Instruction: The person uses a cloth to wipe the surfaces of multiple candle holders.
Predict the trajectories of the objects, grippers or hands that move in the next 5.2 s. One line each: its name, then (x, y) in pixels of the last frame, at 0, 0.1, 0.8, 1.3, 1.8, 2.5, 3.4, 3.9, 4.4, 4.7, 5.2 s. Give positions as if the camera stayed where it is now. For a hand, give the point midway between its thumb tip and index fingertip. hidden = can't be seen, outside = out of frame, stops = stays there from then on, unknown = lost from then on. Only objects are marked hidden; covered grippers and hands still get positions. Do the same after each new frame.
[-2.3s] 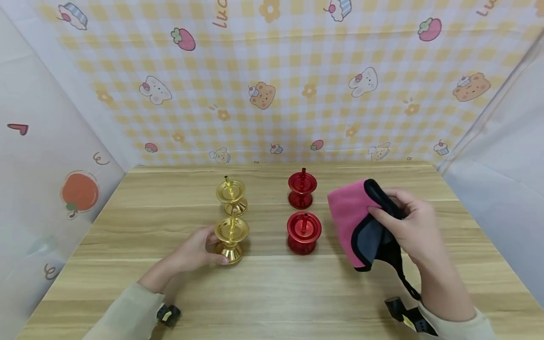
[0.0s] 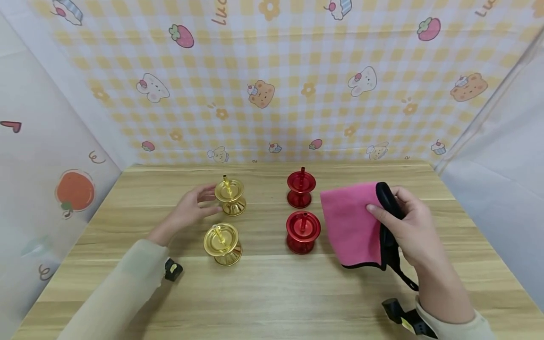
gold candle holder: (230, 195) (230, 195) (231, 194) (231, 195) (231, 195) (225, 188) (256, 210) (270, 224) stops
pink cloth with black trim: (358, 225) (357, 226) (358, 233) (361, 230) (361, 232) (359, 211) (358, 193) (347, 195) (327, 206) (314, 214) (303, 217)
left hand: (214, 197) (218, 198) (225, 201) (227, 202) (226, 202) (224, 192) (254, 216) (269, 228) (270, 230) (268, 226) (273, 225)
right hand: (369, 206) (367, 207) (365, 214) (366, 212) (369, 214) (374, 192) (387, 177) (376, 186) (341, 202) (314, 215) (321, 196)

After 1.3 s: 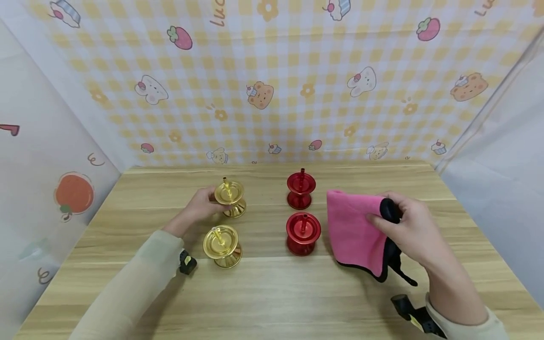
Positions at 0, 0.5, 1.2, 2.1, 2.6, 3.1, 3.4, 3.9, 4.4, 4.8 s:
gold candle holder: (230, 196) (230, 197) (225, 189) (255, 212) (270, 226) (271, 227) (271, 224) (271, 223) (276, 226) (274, 221)
pink cloth with black trim: (361, 231) (361, 233) (359, 212) (358, 195) (347, 197) (326, 208) (314, 216) (302, 219) (312, 219) (311, 214)
left hand: (226, 203) (226, 203) (223, 194) (253, 218) (268, 230) (270, 232) (268, 228) (272, 227) (278, 229) (275, 223)
right hand: (366, 213) (369, 215) (374, 193) (387, 178) (376, 188) (341, 203) (313, 217) (321, 198) (302, 199) (309, 198)

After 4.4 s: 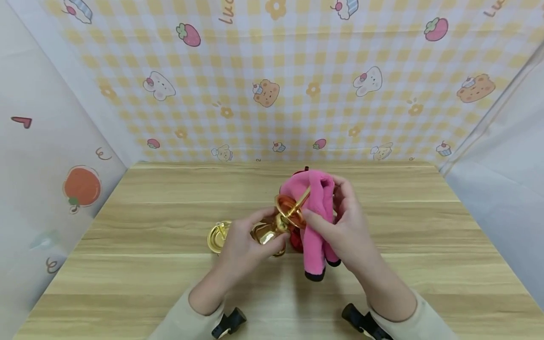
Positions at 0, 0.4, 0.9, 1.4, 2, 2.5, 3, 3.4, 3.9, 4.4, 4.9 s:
gold candle holder: (280, 222) (278, 218) (277, 217) (273, 212) (268, 207) (263, 205) (270, 207) (275, 207) (282, 215) (271, 214) (271, 213)
pink cloth with black trim: (315, 216) (315, 212) (316, 214) (318, 211) (304, 210) (296, 211) (302, 216) (314, 208) (322, 204) (316, 217) (329, 215)
left hand: (282, 225) (279, 219) (274, 222) (269, 215) (258, 213) (252, 213) (260, 216) (264, 223) (266, 223) (255, 212) (254, 211)
right hand: (306, 196) (313, 195) (314, 197) (327, 193) (307, 206) (295, 217) (307, 207) (326, 191) (337, 187) (323, 200) (340, 194)

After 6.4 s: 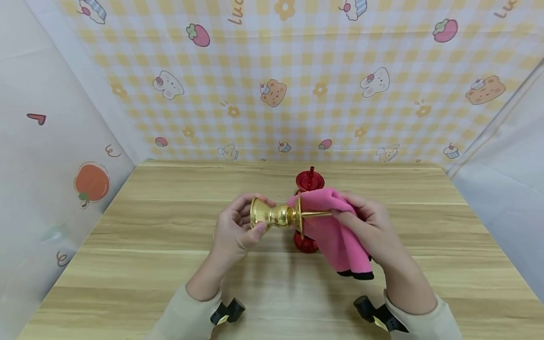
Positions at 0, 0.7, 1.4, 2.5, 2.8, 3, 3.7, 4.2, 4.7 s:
gold candle holder: (283, 216) (291, 218) (286, 214) (289, 225) (291, 227) (292, 230) (288, 229) (283, 221) (276, 207)
pink cloth with black trim: (335, 230) (342, 232) (344, 237) (342, 234) (342, 229) (331, 233) (341, 242) (342, 239) (342, 221)
left hand: (265, 213) (275, 221) (268, 216) (272, 226) (274, 228) (274, 230) (271, 228) (264, 221) (257, 210)
right hand: (328, 205) (340, 206) (343, 202) (346, 217) (344, 225) (326, 233) (321, 230) (330, 217) (351, 192)

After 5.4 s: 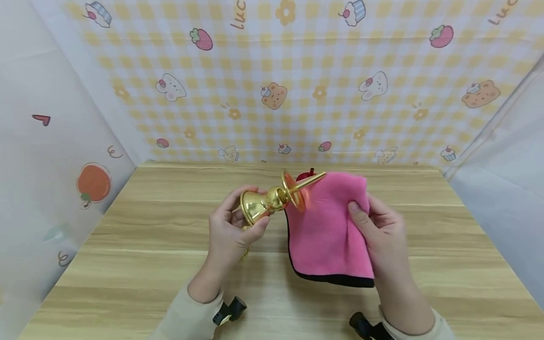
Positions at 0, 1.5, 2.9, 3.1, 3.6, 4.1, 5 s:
gold candle holder: (278, 197) (284, 192) (284, 187) (284, 187) (288, 188) (292, 190) (300, 204)
pink cloth with black trim: (328, 228) (321, 207) (308, 212) (301, 223) (302, 229) (306, 234) (320, 244)
left hand: (260, 204) (273, 209) (274, 205) (273, 207) (276, 205) (282, 206) (291, 217)
right hand: (346, 198) (326, 222) (306, 214) (303, 213) (307, 205) (310, 205) (315, 208)

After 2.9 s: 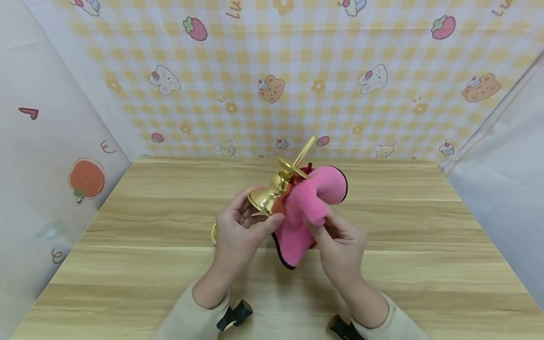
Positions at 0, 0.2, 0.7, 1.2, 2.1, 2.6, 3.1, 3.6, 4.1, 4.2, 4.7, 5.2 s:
gold candle holder: (281, 183) (282, 183) (286, 185) (290, 186) (297, 201) (295, 200) (295, 198) (294, 193) (304, 196) (304, 197) (300, 194) (289, 183)
pink cloth with black trim: (306, 210) (299, 220) (300, 227) (304, 231) (319, 241) (321, 243) (318, 240) (321, 238) (317, 252) (312, 254) (300, 244) (297, 236)
left hand: (271, 202) (270, 204) (274, 202) (279, 203) (289, 215) (288, 214) (284, 211) (280, 205) (286, 210) (286, 210) (282, 204) (275, 199)
right hand: (304, 211) (301, 210) (305, 201) (308, 202) (313, 205) (300, 211) (301, 222) (313, 214) (313, 217) (313, 212) (307, 203) (305, 210)

